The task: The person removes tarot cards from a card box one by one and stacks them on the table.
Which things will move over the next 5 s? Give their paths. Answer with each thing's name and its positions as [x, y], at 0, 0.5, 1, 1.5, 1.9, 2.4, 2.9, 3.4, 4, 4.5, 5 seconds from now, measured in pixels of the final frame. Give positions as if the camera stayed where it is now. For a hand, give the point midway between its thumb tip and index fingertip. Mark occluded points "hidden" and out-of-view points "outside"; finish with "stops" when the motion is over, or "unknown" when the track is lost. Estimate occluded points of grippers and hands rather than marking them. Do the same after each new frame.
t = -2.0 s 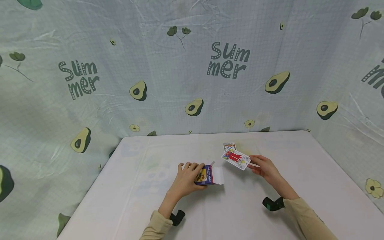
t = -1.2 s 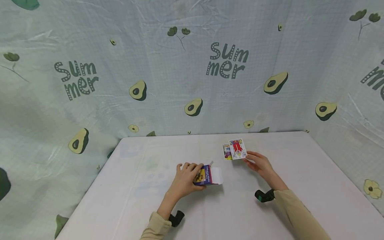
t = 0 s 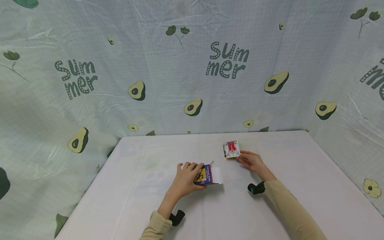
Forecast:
right hand: [238, 153] [236, 154] [236, 154] [238, 155] [238, 155] [237, 156] [233, 158] [232, 159] [227, 163] [221, 167] [218, 170]

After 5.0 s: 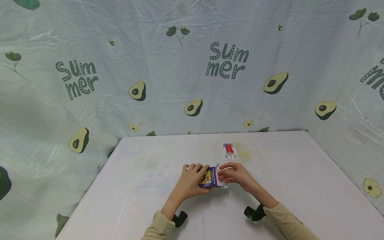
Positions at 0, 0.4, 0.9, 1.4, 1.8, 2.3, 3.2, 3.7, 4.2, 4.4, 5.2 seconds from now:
red-bordered tarot card: hidden hidden hidden [218, 178] [219, 179] [221, 179] [223, 178] [225, 178] [227, 178] [228, 178] [230, 175]
right hand: [218, 169] [216, 172] [215, 173] [215, 173] [217, 173] [219, 172] [225, 169] [229, 169] [233, 168] [234, 168] [238, 165]

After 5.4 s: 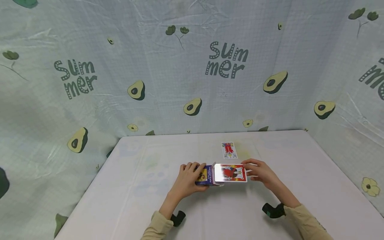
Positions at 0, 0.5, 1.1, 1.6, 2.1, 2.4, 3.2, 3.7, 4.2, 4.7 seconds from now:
red-bordered tarot card: [230, 173] [233, 167] [233, 157] [236, 147] [235, 145] [234, 146] [230, 148] stops
right hand: [239, 164] [245, 160] [244, 156] [244, 152] [242, 151] [242, 150] [236, 152] stops

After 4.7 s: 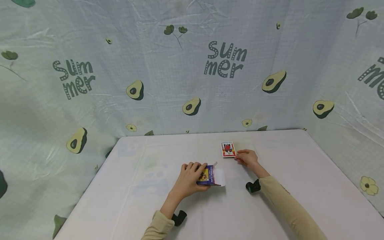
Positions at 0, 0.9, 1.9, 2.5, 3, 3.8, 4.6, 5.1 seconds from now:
right hand: [234, 153] [233, 154] [224, 169] [218, 174] [215, 173] [214, 175] [219, 171] [223, 169]

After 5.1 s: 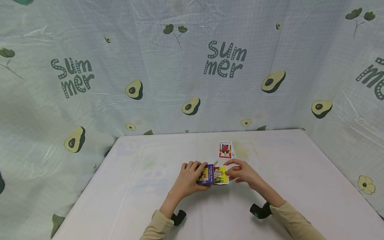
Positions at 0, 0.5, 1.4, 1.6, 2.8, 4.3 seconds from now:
yellow illustrated tarot card: [221, 175] [223, 175] [227, 172] [228, 172] [231, 159] [233, 143]
right hand: [222, 168] [227, 166] [234, 163] [235, 163] [243, 154] [240, 149]

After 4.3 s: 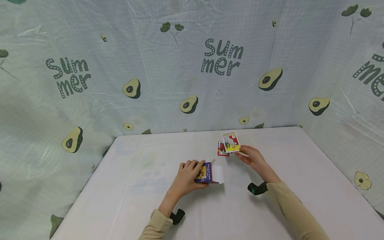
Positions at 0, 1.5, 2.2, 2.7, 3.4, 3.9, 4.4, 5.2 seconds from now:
yellow illustrated tarot card: [231, 141] [226, 147] stops
right hand: [238, 147] [232, 150] [232, 151] [232, 152] [232, 153] [233, 152] [233, 152] [230, 158]

